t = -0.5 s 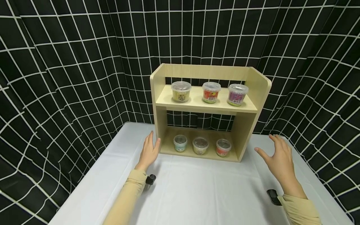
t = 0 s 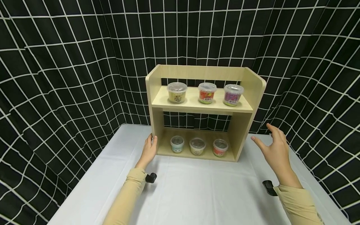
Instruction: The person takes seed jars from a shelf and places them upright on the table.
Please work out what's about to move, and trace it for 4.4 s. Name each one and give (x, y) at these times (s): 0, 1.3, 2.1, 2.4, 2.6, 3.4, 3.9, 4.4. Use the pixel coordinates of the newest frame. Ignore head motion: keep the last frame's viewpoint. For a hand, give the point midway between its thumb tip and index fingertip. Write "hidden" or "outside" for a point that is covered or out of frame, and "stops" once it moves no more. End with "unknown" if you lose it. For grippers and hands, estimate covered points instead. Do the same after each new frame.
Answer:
right hand: (264, 131) (250, 104) (244, 97) (241, 94) (240, 92) stops

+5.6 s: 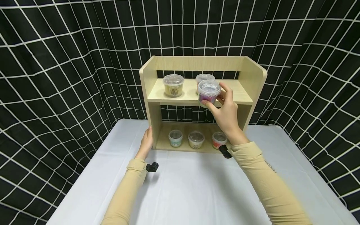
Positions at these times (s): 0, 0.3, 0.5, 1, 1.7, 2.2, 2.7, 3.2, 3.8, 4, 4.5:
clear seed jar with purple label: (209, 92) (203, 97) (197, 105) (188, 114) (177, 131) (176, 137) (174, 144) (173, 149) (170, 153) stops
right hand: (215, 92) (209, 98) (203, 105) (194, 114) (183, 130) (182, 138) (179, 145) (178, 149) (176, 153) stops

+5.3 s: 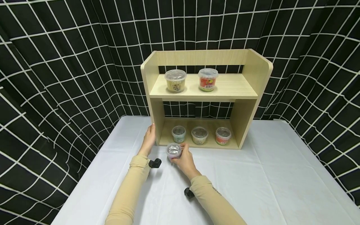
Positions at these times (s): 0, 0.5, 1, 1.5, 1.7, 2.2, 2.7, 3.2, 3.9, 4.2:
right hand: (179, 153) (182, 151) (195, 133) (203, 122) (204, 120) (209, 107) (212, 100) (218, 89) (220, 77) (219, 76)

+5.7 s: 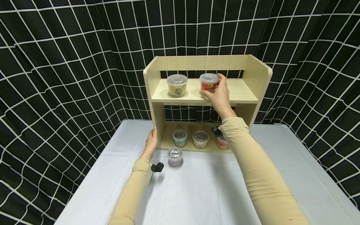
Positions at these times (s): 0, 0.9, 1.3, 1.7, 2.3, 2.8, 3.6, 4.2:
clear seed jar with red label: (209, 84) (210, 84) (211, 82) (209, 80) (203, 84) (199, 91) (200, 110) (200, 124)
right hand: (213, 82) (214, 82) (216, 81) (214, 79) (209, 84) (206, 92) (207, 111) (206, 125)

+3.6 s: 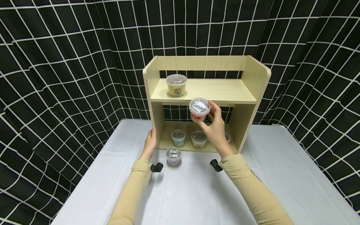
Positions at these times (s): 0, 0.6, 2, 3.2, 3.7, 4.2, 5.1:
clear seed jar with red label: (199, 109) (199, 124) (199, 144) (196, 154) (197, 156) stops
right hand: (206, 111) (205, 125) (204, 146) (201, 155) (202, 157) stops

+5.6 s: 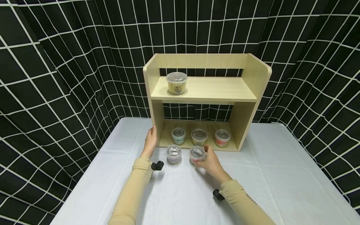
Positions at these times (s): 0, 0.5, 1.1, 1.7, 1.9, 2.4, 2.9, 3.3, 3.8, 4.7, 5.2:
right hand: (203, 154) (204, 152) (205, 139) (200, 128) (198, 123) (194, 113) (191, 104) (191, 93) (188, 84) (184, 78) (181, 76)

